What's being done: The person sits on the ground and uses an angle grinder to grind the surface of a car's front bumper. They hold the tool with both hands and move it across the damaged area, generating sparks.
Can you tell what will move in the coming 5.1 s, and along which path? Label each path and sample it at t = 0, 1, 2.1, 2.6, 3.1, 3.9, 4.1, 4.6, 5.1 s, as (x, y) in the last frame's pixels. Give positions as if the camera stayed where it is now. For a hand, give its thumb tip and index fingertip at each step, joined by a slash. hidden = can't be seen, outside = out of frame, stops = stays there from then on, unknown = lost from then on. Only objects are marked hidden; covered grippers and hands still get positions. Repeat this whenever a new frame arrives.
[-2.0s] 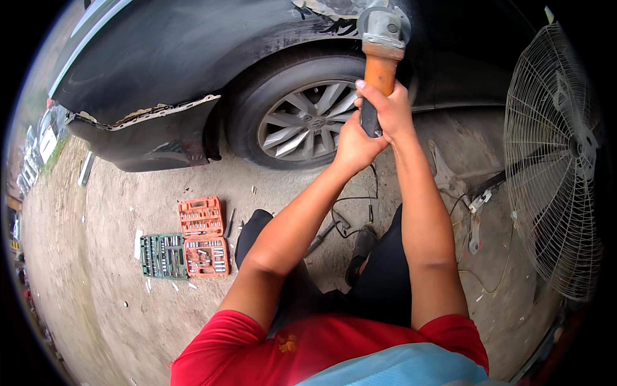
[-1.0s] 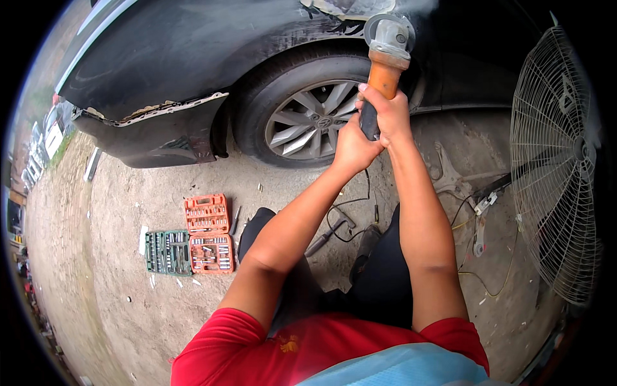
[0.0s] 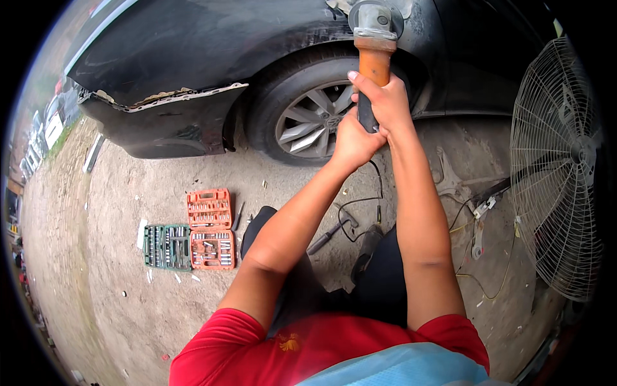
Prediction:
left hand: (393, 132)/(378, 119) (398, 125)/(387, 113) (394, 126)/(381, 114) (394, 134)/(383, 122) (391, 123)/(380, 111) (393, 127)/(379, 115) (388, 136)/(367, 121) (381, 133)/(365, 123) (387, 126)/(371, 117)
right hand: (351, 76)/(360, 80) (352, 72)/(363, 75) (345, 72)/(357, 76) (350, 79)/(361, 82) (342, 67)/(354, 72) (347, 68)/(356, 75) (345, 75)/(350, 83) (342, 71)/(345, 75) (345, 63)/(350, 70)

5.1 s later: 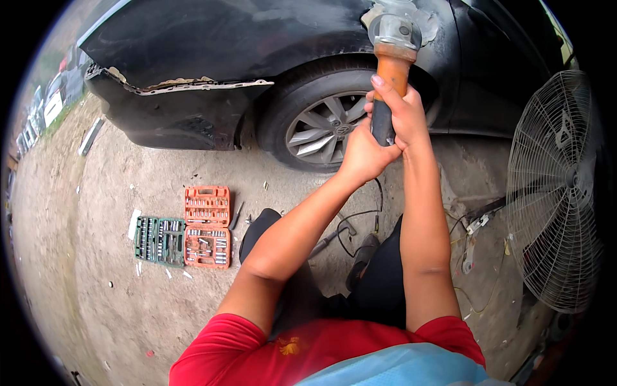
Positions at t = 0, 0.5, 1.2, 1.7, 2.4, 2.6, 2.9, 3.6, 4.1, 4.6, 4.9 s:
orange and grey angle grinder: (392, 71) (385, 76) (382, 74) (393, 77) (393, 57) (396, 60) (393, 58) (380, 44) (408, 46) (395, 40) (397, 36)
left hand: (404, 140)/(389, 130) (402, 145)/(388, 135) (401, 143)/(387, 132) (403, 144)/(387, 134) (409, 127)/(397, 113) (411, 127)/(398, 114) (412, 127)/(401, 114) (410, 116)/(398, 106) (418, 116)/(405, 107) (409, 109)/(395, 104) (409, 106)/(395, 102)
right hand: (375, 76)/(375, 83) (369, 84)/(371, 89) (366, 84)/(369, 89) (370, 83)/(373, 87) (374, 63)/(377, 69) (377, 64)/(380, 72) (378, 64)/(379, 71) (367, 55)/(371, 62) (385, 46)/(384, 58) (372, 39)/(374, 52) (375, 31)/(374, 47)

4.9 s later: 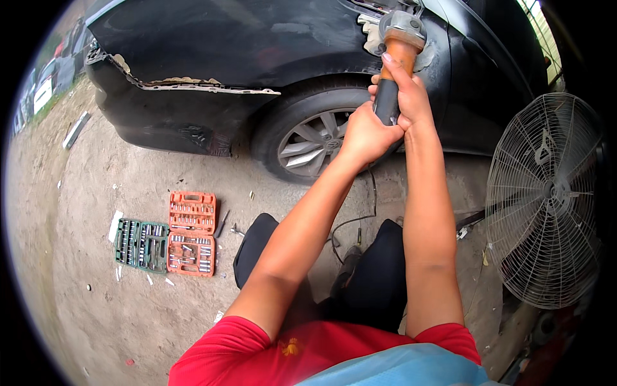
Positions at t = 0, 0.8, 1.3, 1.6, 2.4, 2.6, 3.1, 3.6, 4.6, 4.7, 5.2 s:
orange and grey angle grinder: (398, 61) (389, 57) (365, 47) (398, 64) (366, 73) (394, 75) (371, 68) (369, 64) (395, 81) (380, 75) (356, 72)
left hand: (403, 124)/(389, 120) (398, 124)/(384, 118) (388, 121)/(376, 116) (400, 133)/(385, 123) (384, 138)/(375, 125) (394, 140)/(384, 126) (388, 135)/(381, 121) (386, 131)/(377, 118) (392, 142)/(382, 128) (390, 139)/(381, 125) (376, 140)/(367, 124)
right hand: (380, 55)/(375, 69) (370, 54)/(368, 68) (349, 51)/(350, 65) (384, 58)/(379, 72) (351, 81)/(354, 85) (373, 76)/(372, 85) (354, 73)/(357, 80) (356, 67)/(357, 76) (375, 78)/(373, 87) (364, 79)/(365, 86) (340, 80)/(346, 86)

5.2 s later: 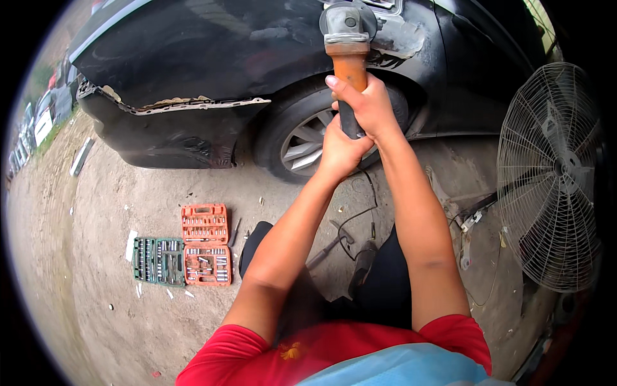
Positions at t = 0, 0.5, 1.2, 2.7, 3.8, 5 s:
orange and grey angle grinder: (349, 69) (366, 76) (377, 84) (368, 69) (350, 67) (357, 85)
left hand: (378, 136)/(367, 120) (380, 143)/(369, 126) (376, 148)/(366, 135) (377, 136)/(368, 122) (370, 134)/(360, 121) (368, 148)/(355, 133)
right hand: (333, 80)/(341, 84) (348, 84)/(350, 90) (355, 87)/(354, 95) (346, 74)/(349, 82) (333, 75)/(337, 80) (339, 97)/(341, 98)

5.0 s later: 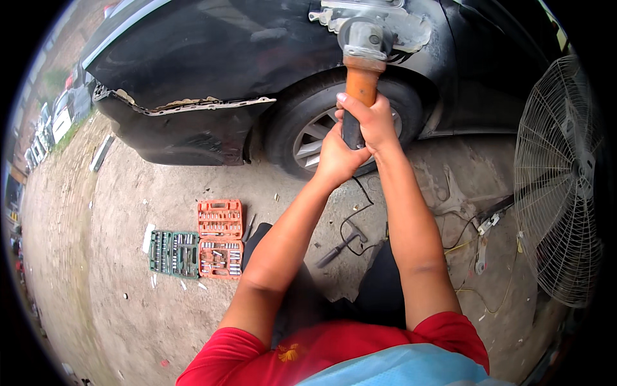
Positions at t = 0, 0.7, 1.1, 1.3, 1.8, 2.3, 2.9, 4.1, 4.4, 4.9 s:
orange and grey angle grinder: (361, 81) (337, 80) (365, 114) (373, 126) (328, 115) (292, 87) (289, 75) (294, 74) (303, 76) (277, 73)
left hand: (374, 145)/(361, 130) (342, 153)/(328, 139) (327, 167)/(320, 138) (337, 171)/(332, 142) (303, 178)/(281, 149) (232, 139)/(225, 121) (225, 114)/(221, 96) (225, 113)/(218, 93) (235, 118)/(226, 94) (219, 119)/(216, 95)
right hand: (341, 94)/(345, 94) (316, 92)/(318, 96) (333, 120)/(342, 111) (347, 128)/(354, 118) (303, 98)/(304, 108) (261, 65)/(261, 75) (264, 53)/(262, 60) (268, 49)/(264, 56) (277, 52)/(271, 58) (261, 48)/(253, 57)

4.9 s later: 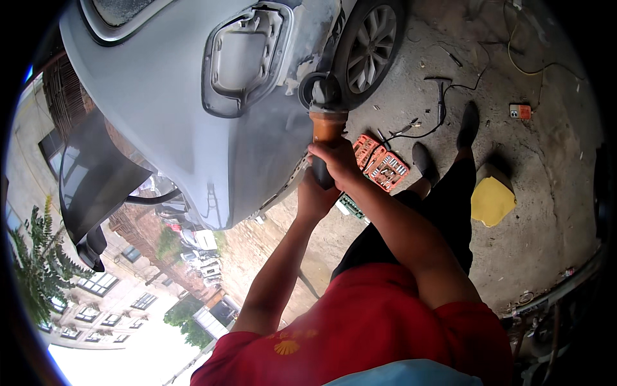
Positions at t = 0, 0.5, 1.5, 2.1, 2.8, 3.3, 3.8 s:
orange and grey angle grinder: (326, 129) (332, 117) (325, 139) (334, 118) (330, 128) (333, 126) (334, 119)
right hand: (311, 142)/(311, 143) (315, 136)/(316, 139) (310, 154)/(314, 153) (317, 139)/(320, 140) (315, 146)/(318, 148) (317, 143)/(321, 145) (317, 138)/(319, 139)

